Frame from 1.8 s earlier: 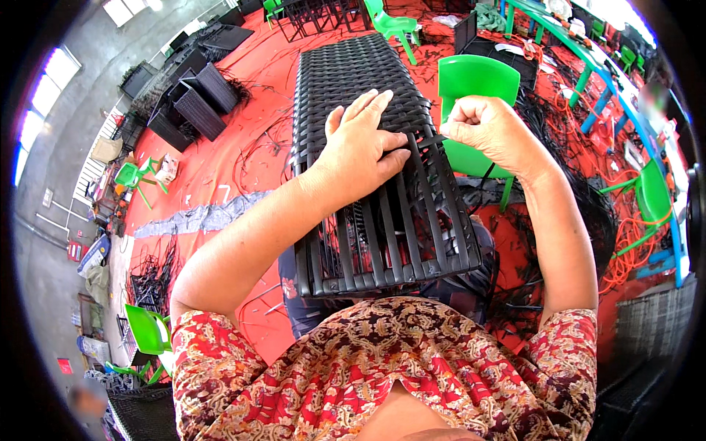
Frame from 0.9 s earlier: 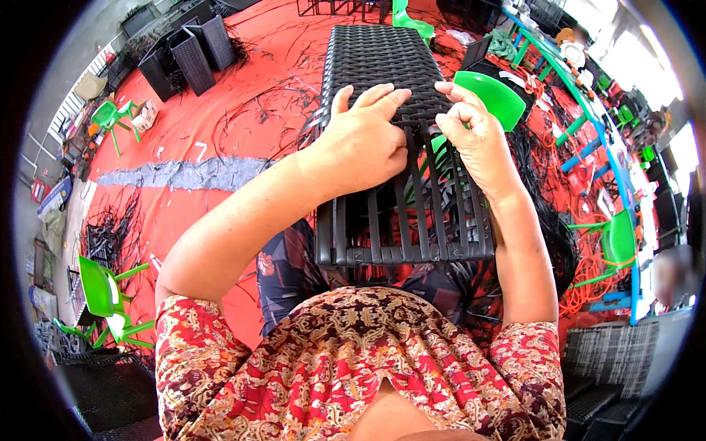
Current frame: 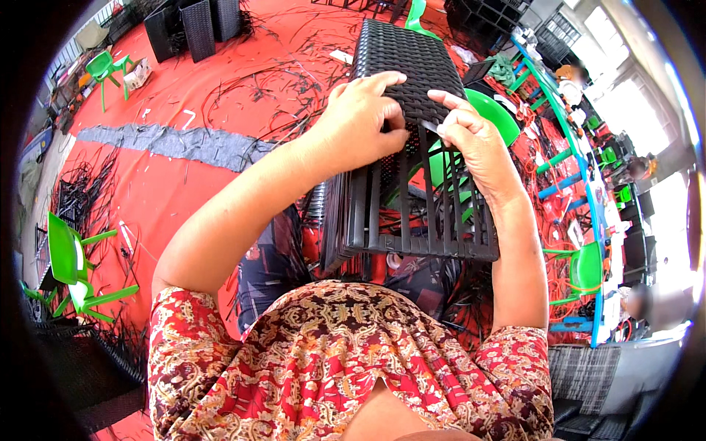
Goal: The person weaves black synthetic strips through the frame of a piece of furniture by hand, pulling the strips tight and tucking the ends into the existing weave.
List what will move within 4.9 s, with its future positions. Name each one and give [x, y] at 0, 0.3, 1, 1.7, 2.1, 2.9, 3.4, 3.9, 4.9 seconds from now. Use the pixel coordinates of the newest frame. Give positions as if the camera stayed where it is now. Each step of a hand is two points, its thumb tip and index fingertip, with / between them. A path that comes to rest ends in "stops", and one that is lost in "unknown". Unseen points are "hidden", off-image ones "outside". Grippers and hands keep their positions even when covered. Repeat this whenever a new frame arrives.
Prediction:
black woven furniture frame: [410, 149] [406, 147] [375, 150] [378, 161] [378, 161] [360, 168] [374, 169] [364, 168] [418, 157]
black synthetic weaving strip: [428, 126] [417, 142] [394, 117] [410, 134] [389, 129] [385, 112] [396, 122] [387, 123] [405, 149]
left hand: [395, 133]/[392, 125] [394, 142]/[389, 136] [370, 116]/[371, 115] [377, 152]/[374, 131] [375, 136]/[371, 128] [373, 159]/[372, 146] [402, 154]/[395, 136] [372, 154]/[371, 142] [246, 144]/[256, 139]
right hand: [440, 127]/[446, 141] [426, 141]/[439, 151] [398, 102]/[402, 119] [423, 122]/[432, 137] [399, 129]/[411, 131] [390, 94]/[410, 106] [401, 121]/[416, 126] [394, 102]/[417, 123] [493, 192]/[494, 170]

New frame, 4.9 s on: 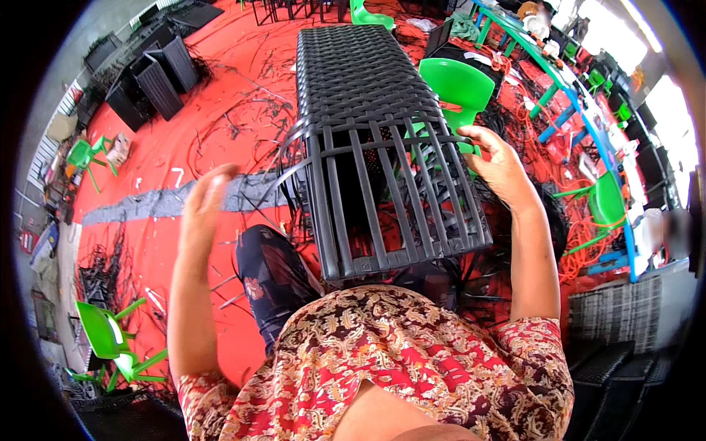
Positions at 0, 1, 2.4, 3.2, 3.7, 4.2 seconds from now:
black woven furniture frame: [375, 149] [336, 144] [298, 156] [271, 193] [248, 177] [282, 176]
black synthetic weaving strip: [359, 146] [245, 163] hidden hidden hidden hidden
left hand: [213, 194]/[222, 186] [170, 187]/[168, 180] [240, 110]/[250, 81] [253, 132]/[273, 116] [220, 105]/[266, 115] [332, 82]/[353, 107]
right hand: [464, 157]/[459, 134] [412, 123]/[410, 115] [323, 107]/[313, 98] [240, 172]/[239, 184] [257, 174]/[244, 177] [354, 155]/[355, 163]

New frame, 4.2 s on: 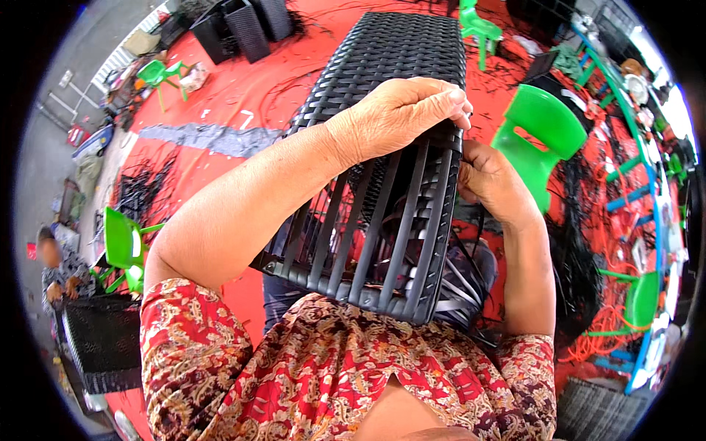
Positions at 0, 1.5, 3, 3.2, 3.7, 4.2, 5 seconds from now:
black woven furniture frame: [381, 165] [434, 146] [434, 146] [434, 146] [434, 146] [440, 143] [440, 145]
black synthetic weaving strip: [479, 226] [539, 222] [390, 95] [529, 149] [522, 156] [500, 174] [504, 169]
left hand: [457, 96]/[464, 123] [504, 137]/[503, 131] [528, 168]/[546, 145] [530, 118]/[543, 113] [527, 113]/[531, 125] [479, 130]/[474, 128] [471, 149]/[469, 141]
right hand: [447, 166]/[445, 173] [573, 336]/[576, 330] [464, 67]/[458, 49] [550, 147]/[548, 138] [529, 169]/[527, 175] [523, 182]/[529, 200] [527, 177]/[534, 195]

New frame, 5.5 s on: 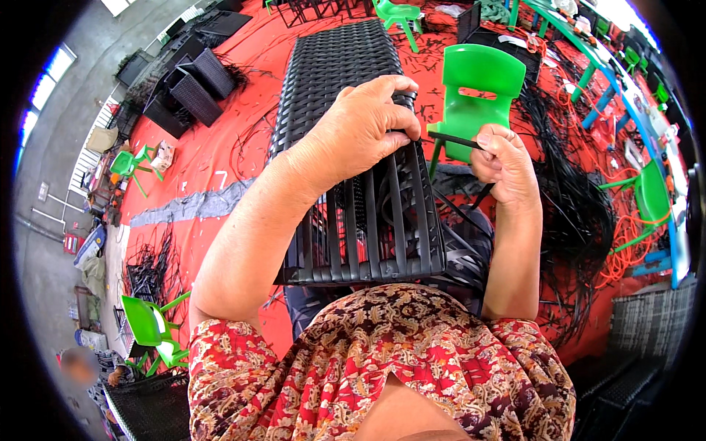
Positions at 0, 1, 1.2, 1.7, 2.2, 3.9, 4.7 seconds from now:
black woven furniture frame: [355, 154] [342, 159] [350, 160] [354, 166] [332, 173] [332, 166] [350, 167]
black synthetic weaving strip: [450, 139] [419, 146] [422, 147] [425, 119] [402, 142] [371, 137] [346, 152]
left hand: [399, 140]/[413, 129] [384, 140]/[392, 130] [396, 142]/[389, 137] [422, 122]/[422, 124] [369, 152]/[361, 148] [351, 167]/[349, 158] [338, 157]/[336, 159]
right hand: [481, 136]/[493, 154] [438, 141]/[450, 156] [432, 137]/[441, 153] [440, 129]/[437, 118] [402, 128]/[412, 143] [375, 130]/[385, 144] [358, 149]/[366, 137]

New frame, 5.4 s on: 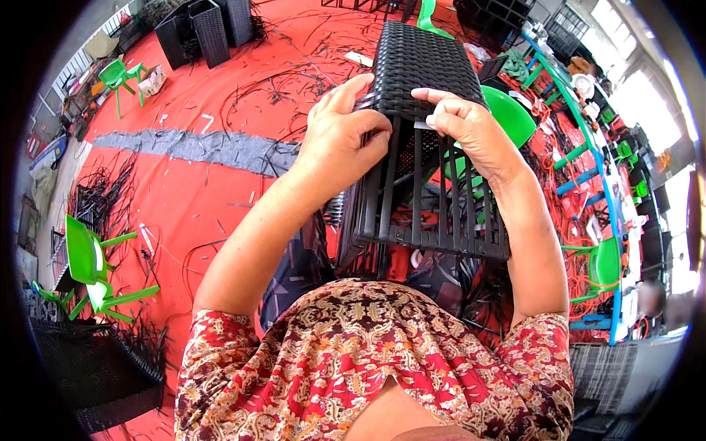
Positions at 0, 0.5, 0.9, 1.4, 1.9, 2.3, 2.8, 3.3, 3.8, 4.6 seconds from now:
black woven furniture frame: [421, 143] [428, 141] [431, 142] [380, 161] [370, 160] [369, 157] [386, 155] [422, 146] [465, 157] [418, 145]
black synthetic weaving strip: [421, 126] [385, 132] [399, 129] [376, 105] [389, 119] [373, 111] [371, 113] [328, 102] [300, 119] [280, 145]
left hand: [379, 138]/[386, 127] [372, 135]/[376, 124] [379, 128]/[381, 125] [349, 125]/[356, 127] [377, 143]/[373, 124] [379, 136]/[374, 118] [380, 138]/[376, 122] [318, 117]/[318, 116] [228, 220]/[226, 208] [245, 173]/[244, 171]
right hand: [431, 122]/[443, 138] [400, 132]/[414, 136] [412, 125]/[414, 118] [394, 96]/[391, 82] [395, 105]/[389, 95] [379, 111]/[378, 102] [378, 112]/[383, 106] [353, 100]/[368, 89] [471, 178]/[474, 171] [482, 195]/[495, 172]

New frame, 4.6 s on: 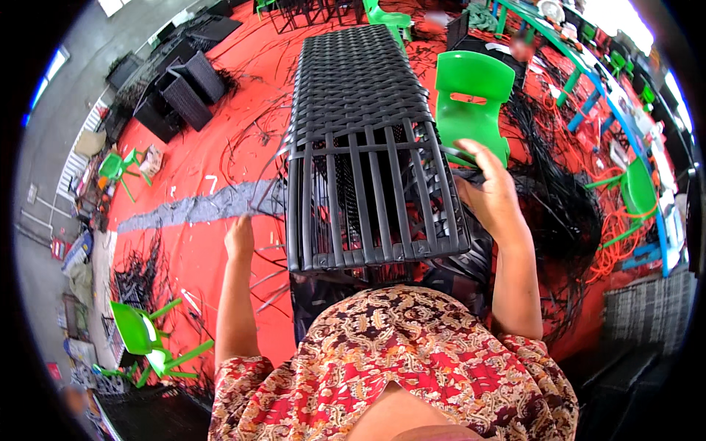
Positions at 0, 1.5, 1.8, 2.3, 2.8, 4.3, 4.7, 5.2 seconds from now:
black woven furniture frame: [366, 149] [352, 143] [356, 141] [357, 140] [359, 147] [373, 148] [375, 137] [383, 145]
black synthetic weaving strip: hidden hidden hidden hidden [417, 123] [429, 129] [480, 101] [519, 186]
left hand: [248, 221]/[247, 218] [233, 210]/[233, 214] [243, 197]/[243, 190] [308, 147]/[331, 114] [384, 124]/[404, 100] [417, 122]/[428, 105] [464, 75]/[460, 111] [456, 68]/[466, 106]
right hand: [455, 174]/[461, 144] [410, 130]/[412, 111] [414, 126]/[414, 113] [404, 124]/[407, 113] [424, 117]/[416, 112] [431, 130]/[451, 144] [503, 101]/[506, 100] [571, 275]/[564, 273]

